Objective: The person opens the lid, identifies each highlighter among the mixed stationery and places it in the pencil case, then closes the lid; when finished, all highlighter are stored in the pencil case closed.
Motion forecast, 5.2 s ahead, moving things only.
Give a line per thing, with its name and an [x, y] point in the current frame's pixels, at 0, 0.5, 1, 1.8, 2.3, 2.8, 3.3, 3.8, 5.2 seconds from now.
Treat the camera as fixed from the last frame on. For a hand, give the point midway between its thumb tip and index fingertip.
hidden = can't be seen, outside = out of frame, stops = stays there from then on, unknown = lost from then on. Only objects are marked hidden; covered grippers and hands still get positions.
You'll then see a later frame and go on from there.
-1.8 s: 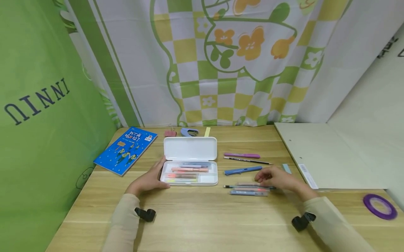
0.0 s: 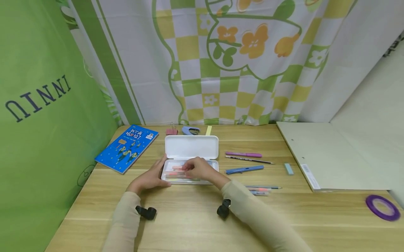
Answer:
pink highlighter: [254, 190] [254, 190] [254, 190] [252, 189] [254, 184] [230, 172] [198, 160] [195, 162] [195, 162]
right hand: [187, 171] [206, 165] [245, 175] [251, 186] [254, 182] [231, 170] [200, 160] [199, 158] [251, 187]

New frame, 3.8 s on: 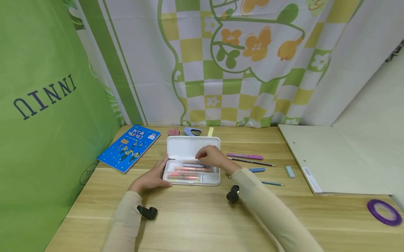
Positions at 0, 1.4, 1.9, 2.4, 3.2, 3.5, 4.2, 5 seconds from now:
blue highlighter: hidden [251, 195] [249, 193] [208, 177] [184, 174] stops
right hand: [201, 159] [252, 189] [250, 190] [220, 176] [189, 172] [190, 171] [222, 159] [221, 144]

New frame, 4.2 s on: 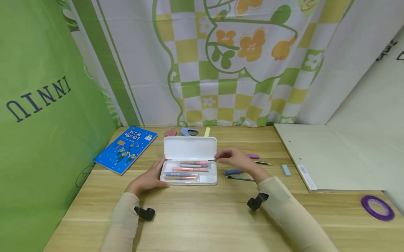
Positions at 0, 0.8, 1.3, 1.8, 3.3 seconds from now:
right hand: [219, 159] [218, 144] [218, 145] [215, 160] [214, 169]

